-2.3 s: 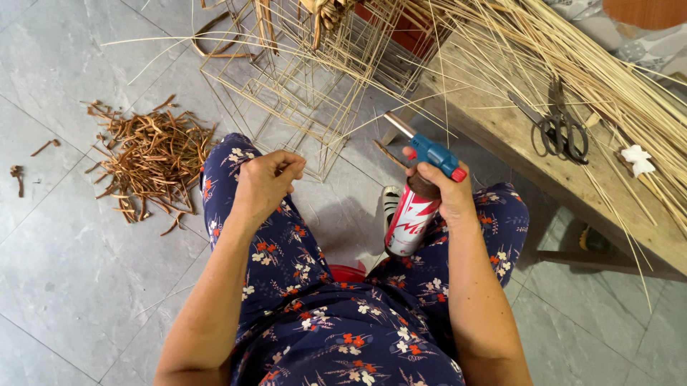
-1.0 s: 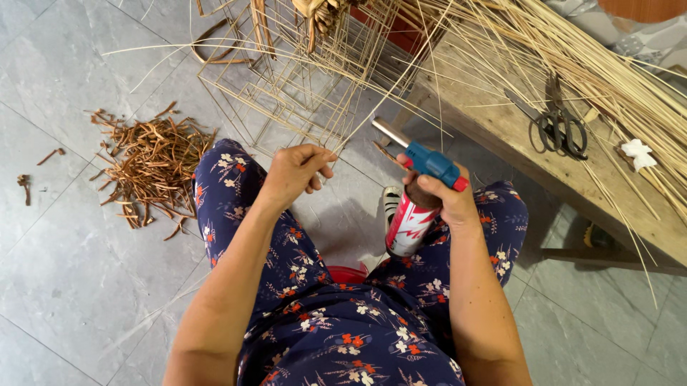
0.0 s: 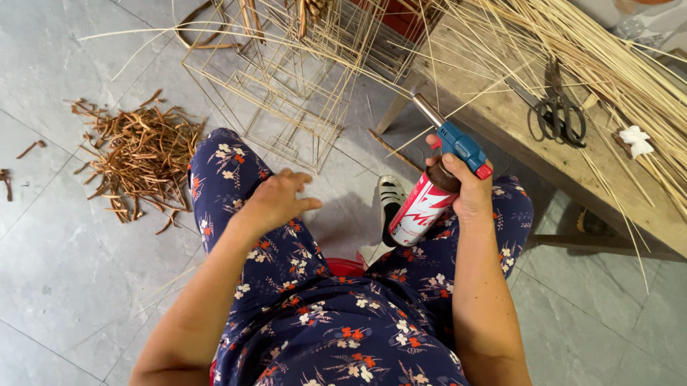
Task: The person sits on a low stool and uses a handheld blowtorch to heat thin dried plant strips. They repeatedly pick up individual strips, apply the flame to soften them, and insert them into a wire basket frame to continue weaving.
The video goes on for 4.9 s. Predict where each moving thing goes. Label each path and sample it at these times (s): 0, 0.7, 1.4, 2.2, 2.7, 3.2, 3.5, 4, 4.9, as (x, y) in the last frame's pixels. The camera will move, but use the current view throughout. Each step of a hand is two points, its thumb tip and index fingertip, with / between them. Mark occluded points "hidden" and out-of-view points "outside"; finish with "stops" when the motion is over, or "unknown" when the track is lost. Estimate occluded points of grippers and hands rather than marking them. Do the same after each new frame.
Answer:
blue blowtorch on red gas canister: (440, 180) (401, 197) (428, 173) (425, 178) (403, 199) (378, 209) (392, 198) (396, 199) (377, 212)
thin pale plant strip: (399, 150) (332, 139) (330, 141) (341, 122) (299, 143) (302, 151) (306, 146) (308, 139) (322, 136)
left hand: (317, 204)/(310, 185) (310, 151)/(311, 148) (310, 154)/(310, 150) (322, 150)/(325, 129) (270, 172)/(273, 171) (273, 179)/(274, 170) (269, 182)/(271, 174) (253, 189)/(258, 178) (259, 183)/(250, 174)
right hand: (446, 158)/(444, 137) (396, 188)/(389, 165) (432, 149)/(430, 133) (427, 160)/(427, 139) (403, 189)/(394, 163) (377, 196)/(368, 170) (392, 180)/(387, 156) (398, 185)/(393, 160) (375, 202)/(365, 174)

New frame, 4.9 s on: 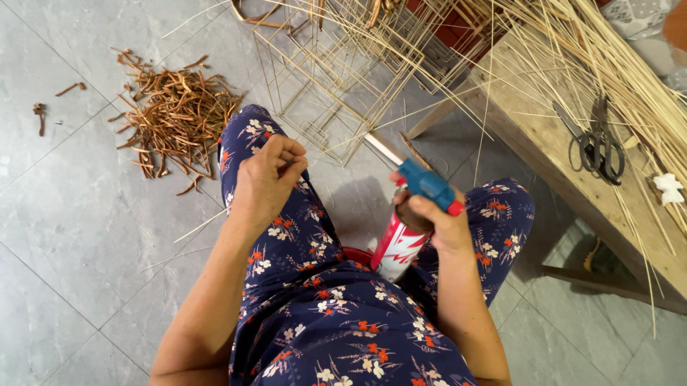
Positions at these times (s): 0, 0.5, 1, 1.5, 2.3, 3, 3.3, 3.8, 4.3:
blue blowtorch on red gas canister: (414, 212) (441, 192) (451, 221) (476, 239) (454, 228) (433, 216) (434, 218) (434, 216) (415, 227)
thin pale plant strip: (376, 129) (386, 115) (418, 75) (403, 104) (367, 147) (363, 144) (366, 148) (369, 144) (384, 137)
left hand: (304, 163)/(297, 153) (295, 167)/(294, 152) (317, 147)/(319, 133) (402, 129)/(411, 109) (336, 182)/(343, 176) (321, 177)/(335, 169) (321, 176)/(332, 168) (323, 177)/(324, 172) (319, 175)/(321, 168)
right hand: (416, 203)/(408, 174) (451, 172)/(450, 151) (459, 213)/(453, 179) (490, 230)/(486, 199) (463, 219)/(456, 188) (434, 204)/(427, 179) (433, 208)/(427, 180) (436, 204)/(430, 177) (413, 225)/(407, 188)

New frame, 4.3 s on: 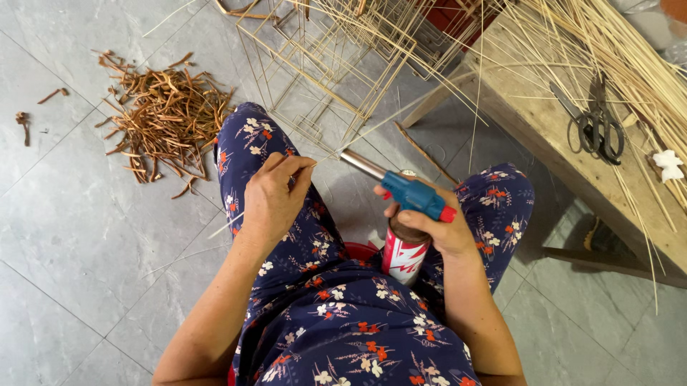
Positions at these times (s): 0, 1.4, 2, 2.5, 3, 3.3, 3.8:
blue blowtorch on red gas canister: (409, 219) (412, 207) (412, 209) (392, 213) (410, 195) (384, 209) (402, 188)
thin pale plant strip: (374, 129) (334, 133) (332, 125) (333, 124) (329, 109) (332, 105) (343, 110)
left hand: (309, 171)/(310, 163) (273, 180)/(279, 150) (278, 168)/(278, 161) (289, 166)/(281, 159) (269, 155)/(268, 147) (276, 157)/(274, 150) (274, 162)/(272, 156)
right hand: (407, 217)/(399, 180) (410, 198)/(401, 169) (411, 202)/(402, 168) (389, 214)/(376, 175) (410, 180)/(403, 152) (377, 208)/(366, 169) (399, 171)/(396, 146)

